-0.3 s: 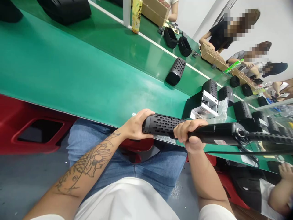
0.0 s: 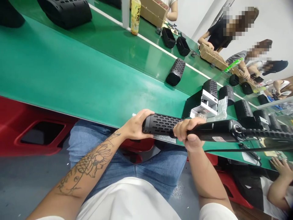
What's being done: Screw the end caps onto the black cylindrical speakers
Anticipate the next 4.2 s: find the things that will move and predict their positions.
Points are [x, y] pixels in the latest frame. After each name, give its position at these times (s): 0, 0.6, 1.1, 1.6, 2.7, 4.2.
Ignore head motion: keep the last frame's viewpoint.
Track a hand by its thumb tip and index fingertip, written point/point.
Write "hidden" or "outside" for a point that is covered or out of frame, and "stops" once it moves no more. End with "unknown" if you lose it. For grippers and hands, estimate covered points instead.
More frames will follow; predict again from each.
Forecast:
black corded electric screwdriver: [211, 131] [209, 131] [234, 111] [236, 143] hidden [231, 138]
black perforated cylindrical speaker: [163, 125] [161, 125] [164, 125] [162, 125] [151, 124] [165, 124]
left hand: [152, 136]/[154, 114] [152, 136]/[153, 113] [151, 135]/[153, 113] [151, 136]/[153, 113] [150, 133]/[149, 115] [161, 133]/[166, 112]
right hand: [187, 136]/[189, 132] [188, 136]/[187, 130] [231, 101]/[226, 107] [260, 173]/[214, 127] unknown

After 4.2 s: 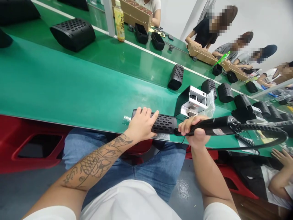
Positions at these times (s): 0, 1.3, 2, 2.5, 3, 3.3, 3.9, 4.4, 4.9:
black corded electric screwdriver: [210, 127] [219, 106] [189, 124] [182, 123] [196, 114] [218, 103] [201, 129] [154, 124] [144, 121]
black perforated cylindrical speaker: [157, 123] [154, 122] [153, 122] [152, 123] [152, 122] [155, 123] [154, 123] [147, 124] [146, 124]
left hand: [155, 133]/[157, 112] [143, 134]/[146, 109] [143, 136]/[142, 111] [144, 136]/[142, 111] [143, 135]/[141, 111] [143, 136]/[141, 112] [144, 136]/[142, 111] [146, 138]/[144, 110] [147, 137]/[144, 110]
right hand: [197, 129]/[193, 124] [215, 100]/[211, 103] [181, 130]/[176, 118] [163, 133]/[166, 128] [184, 118]/[181, 113] [214, 94]/[213, 102] [194, 138]/[185, 121] [125, 135]/[140, 127] [119, 137]/[135, 127]

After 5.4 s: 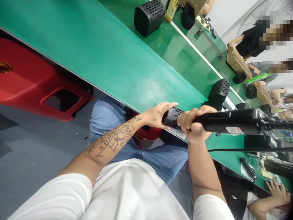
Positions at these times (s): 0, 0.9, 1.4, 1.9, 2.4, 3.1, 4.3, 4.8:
black corded electric screwdriver: [222, 122] [233, 112] [192, 104] [189, 106] [261, 126] [279, 150] [255, 143] [260, 128]
black perforated cylindrical speaker: [175, 118] [179, 120] [220, 32] [213, 67] stops
black perforated cylindrical speaker: [150, 17] [150, 17] [150, 17] [170, 9] [188, 79] [188, 123] [186, 121] [188, 120]
left hand: [169, 130]/[178, 104] [164, 129]/[173, 106] [187, 64]/[181, 45] [160, 34]/[144, 6] [159, 88]/[157, 67] [162, 125]/[170, 104] [164, 126]/[174, 107] [164, 126]/[175, 106]
right hand: [192, 129]/[195, 121] [246, 124]/[216, 105] [201, 99]/[191, 95] [197, 101]/[188, 98] [270, 121]/[253, 118] [292, 156]/[263, 135] [259, 151]/[236, 137] [269, 125]/[250, 121]

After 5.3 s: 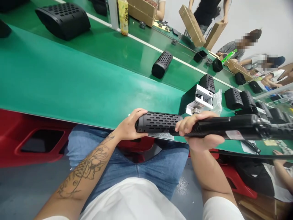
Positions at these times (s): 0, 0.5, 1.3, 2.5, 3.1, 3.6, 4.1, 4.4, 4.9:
black corded electric screwdriver: [222, 127] [199, 124] [229, 102] [169, 121] [183, 117] [193, 113] [227, 105] [241, 115] [217, 117]
black perforated cylindrical speaker: [158, 123] [157, 123] [159, 122] [148, 123] [148, 124] [155, 123] [164, 122] [157, 117] [156, 117]
left hand: [147, 134]/[148, 111] [149, 136]/[149, 113] [148, 133]/[146, 114] [150, 136]/[147, 115] [150, 135]/[148, 115] [151, 138]/[141, 120] [168, 143]/[181, 140] [159, 128]/[167, 109] [160, 128]/[167, 109]
right hand: [225, 142]/[201, 120] [184, 134]/[180, 127] [229, 94]/[223, 99] [146, 136]/[150, 125] unknown

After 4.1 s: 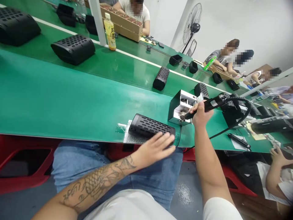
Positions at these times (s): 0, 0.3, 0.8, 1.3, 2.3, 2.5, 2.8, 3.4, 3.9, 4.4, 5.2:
black corded electric screwdriver: [206, 106] [215, 114] [190, 119] [187, 118] [208, 111] [215, 121] [183, 124] [171, 126] [201, 109] [207, 109] [153, 127]
black perforated cylindrical speaker: [152, 128] [145, 124] [143, 124] [143, 124] [149, 128] [147, 128] [143, 129] [141, 128] [145, 127] [146, 128] [136, 130]
left hand: [158, 149]/[171, 144] [149, 134]/[155, 115] [150, 135]/[155, 115] [150, 135]/[155, 116] [143, 139]/[150, 117] [137, 140]/[139, 115] [138, 140]/[137, 118] [139, 142]/[138, 120] [139, 139]/[138, 119] [141, 141]/[139, 118] [142, 141]/[141, 120]
right hand: [201, 99]/[200, 103] [211, 112]/[205, 109] [184, 123]/[181, 117] [173, 126]/[175, 122] [204, 105]/[202, 107] [215, 124]/[201, 114] [183, 136]/[172, 122] [156, 139]/[159, 130] [193, 104]/[190, 105] [200, 102]/[200, 105] [128, 143]/[139, 130]

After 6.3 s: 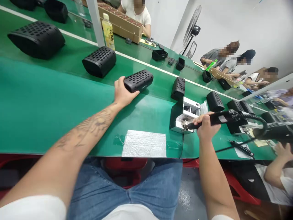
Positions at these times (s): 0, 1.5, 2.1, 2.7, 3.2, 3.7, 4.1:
black corded electric screwdriver: [213, 119] [230, 169] [211, 164] [230, 134] [224, 122] [223, 133] [200, 163]
black perforated cylindrical speaker: [138, 81] [151, 88] stops
black perforated cylindrical speaker: [99, 62] [149, 146] [149, 145] [149, 144] stops
left hand: [139, 94]/[126, 78] [135, 155]/[135, 135] [135, 156]/[136, 134] [135, 155]/[134, 135] [136, 156]/[133, 132] stops
right hand: [207, 113]/[207, 117] [224, 176]/[207, 152] [195, 172]/[192, 159] [223, 129]/[214, 126] [218, 115]/[215, 116] [221, 130]/[214, 124] [190, 175]/[182, 151]

